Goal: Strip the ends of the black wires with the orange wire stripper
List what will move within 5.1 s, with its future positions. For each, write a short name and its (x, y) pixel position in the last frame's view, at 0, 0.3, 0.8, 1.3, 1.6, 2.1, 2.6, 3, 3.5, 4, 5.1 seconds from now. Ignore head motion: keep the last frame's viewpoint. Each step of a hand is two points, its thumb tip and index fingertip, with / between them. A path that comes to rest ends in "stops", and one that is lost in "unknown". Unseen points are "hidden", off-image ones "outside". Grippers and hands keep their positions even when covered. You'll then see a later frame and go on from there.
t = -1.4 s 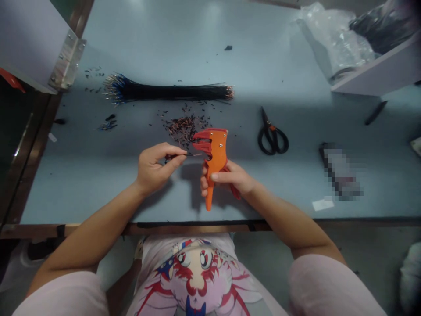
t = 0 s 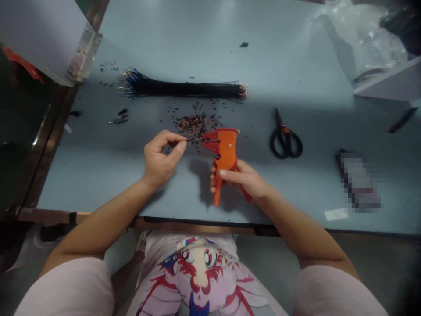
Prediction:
orange wire stripper: (226, 160) (224, 164) (223, 164) (223, 164) (226, 163) (259, 140) (235, 153) (228, 161) (231, 161) (224, 156) (224, 168)
short black wire: (187, 140) (192, 145) (193, 148) (192, 150) (191, 150) (178, 132) (183, 136) (184, 136) (185, 138) (201, 157) (202, 166)
left hand: (184, 143)/(186, 143) (190, 147)/(192, 147) (192, 151)/(193, 151) (191, 152)/(194, 153) (191, 153)/(194, 154) (177, 133)/(177, 133) (182, 138)/(183, 139) (183, 139)/(184, 139) (184, 140)/(185, 140) (202, 158)/(204, 157) (209, 168)/(212, 165)
right hand: (219, 173)/(214, 171) (217, 178)/(211, 178) (214, 179)/(212, 180) (213, 178)/(214, 182) (215, 174)/(222, 187) (253, 140)/(245, 150) (222, 165)/(222, 161) (228, 168)/(215, 170) (220, 183)/(217, 171) (220, 169)/(213, 160) (217, 182)/(216, 185)

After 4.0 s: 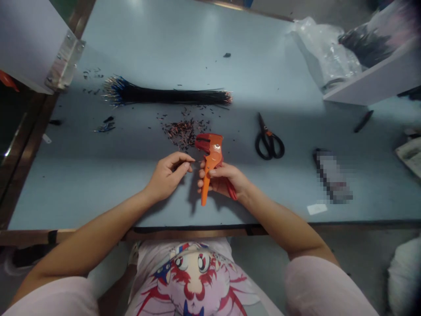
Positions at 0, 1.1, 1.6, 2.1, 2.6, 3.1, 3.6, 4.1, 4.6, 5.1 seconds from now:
orange wire stripper: (213, 161) (213, 173) (214, 171) (212, 174) (214, 173) (215, 165) (221, 157) (220, 157) (214, 165) (212, 168)
short black wire: (191, 162) (192, 172) (193, 172) (191, 170) (193, 172) (193, 166) (187, 156) (185, 154) (178, 149) (184, 154)
left hand: (192, 164)/(194, 163) (199, 173)/(201, 170) (199, 174)/(201, 171) (199, 173)/(203, 169) (199, 175)/(201, 172) (196, 169)/(196, 169) (189, 160)/(188, 160) (184, 156)/(185, 156) (177, 152)/(177, 152) (182, 156)/(184, 157)
right hand: (209, 174)/(203, 165) (206, 187)/(206, 189) (211, 184)/(207, 188) (219, 189)/(203, 191) (210, 183)/(206, 190) (210, 167)/(208, 178) (223, 156)/(212, 159) (215, 164)/(208, 165) (206, 178)/(203, 178) (204, 181)/(202, 180)

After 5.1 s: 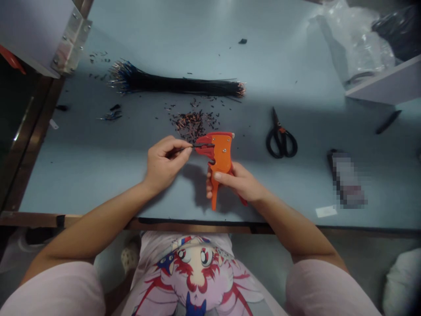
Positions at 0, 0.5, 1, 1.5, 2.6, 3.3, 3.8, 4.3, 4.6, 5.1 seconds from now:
orange wire stripper: (222, 163) (223, 164) (226, 162) (227, 153) (214, 165) (218, 155) (219, 155) (217, 164) stops
short black wire: (193, 147) (193, 149) (191, 151) (180, 135) hidden (185, 139) (189, 144) (192, 148) stops
left hand: (190, 149)/(192, 150) (192, 151)/(194, 151) (190, 152)/(192, 153) (178, 137)/(179, 136) unknown
right hand: (212, 176)/(210, 176) (213, 177)/(215, 184) (214, 172)/(222, 187) (221, 162)/(217, 164) (211, 178)/(204, 176) (219, 169)/(208, 166) (214, 170)/(208, 168) (210, 173)/(205, 174) (211, 175)/(207, 177) (211, 172)/(208, 177)

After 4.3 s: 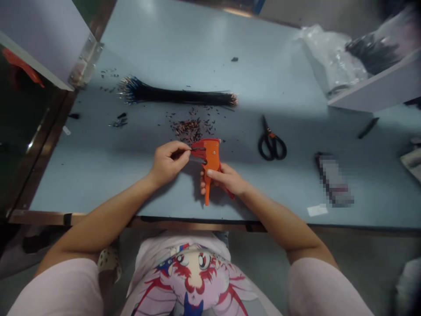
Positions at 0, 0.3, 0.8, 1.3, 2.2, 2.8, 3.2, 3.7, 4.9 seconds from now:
right hand: (206, 172)/(203, 174) (208, 173)/(204, 176) (207, 171)/(205, 177) (208, 166)/(211, 178) (212, 170)/(206, 172) (208, 177)/(205, 178) (208, 175)/(208, 180) (209, 171)/(214, 186) (212, 173)/(207, 175)

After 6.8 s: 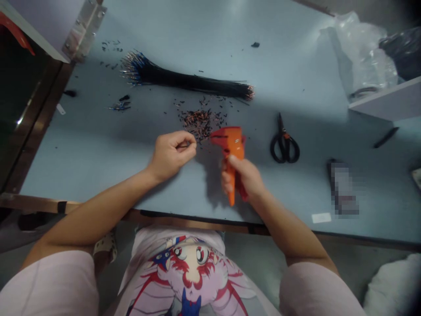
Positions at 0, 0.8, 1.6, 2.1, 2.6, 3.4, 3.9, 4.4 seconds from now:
orange wire stripper: (234, 155) (239, 142) (228, 153) (225, 161) (224, 165) (224, 166) (224, 163) (228, 153)
short black wire: (188, 145) (196, 147) (184, 128) (208, 154) (206, 159) (204, 159) (205, 158) (196, 148)
left hand: (193, 144)/(193, 147) (202, 147)/(197, 148) (185, 126)/(182, 125) (212, 156)/(210, 155) (213, 162)/(215, 160) (213, 162)/(216, 159) (214, 161)/(216, 156) (197, 149)/(198, 150)
right hand: (233, 152)/(230, 165) (235, 163)/(227, 147) (224, 162)/(213, 156) (226, 171)/(213, 169) (228, 173)/(214, 174) (225, 170)/(216, 178) (223, 166)/(218, 179) (230, 150)/(219, 159)

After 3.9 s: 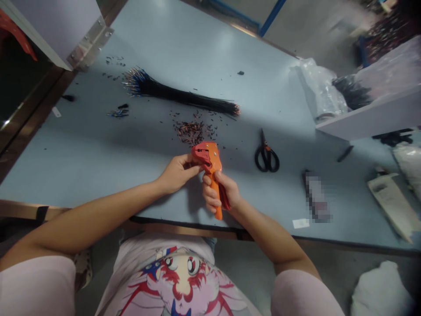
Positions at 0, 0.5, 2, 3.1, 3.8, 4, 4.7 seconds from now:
orange wire stripper: (214, 169) (218, 160) (218, 165) (216, 169) (219, 168) (234, 158) (216, 165)
short black wire: (197, 164) (190, 155) (187, 144) (192, 152) (191, 154) (182, 141) (190, 149)
left hand: (206, 167)/(208, 163) (191, 156)/(191, 157) (187, 145)/(187, 148) (190, 152)/(190, 155) (191, 154)/(192, 159) (184, 145)/(186, 147) (188, 151)/(189, 153)
right hand: (214, 172)/(209, 184) (220, 158)/(210, 166) (214, 180)/(205, 174) (213, 179)/(205, 181) (216, 175)/(211, 187) (230, 162)/(221, 172) (217, 174)/(205, 178)

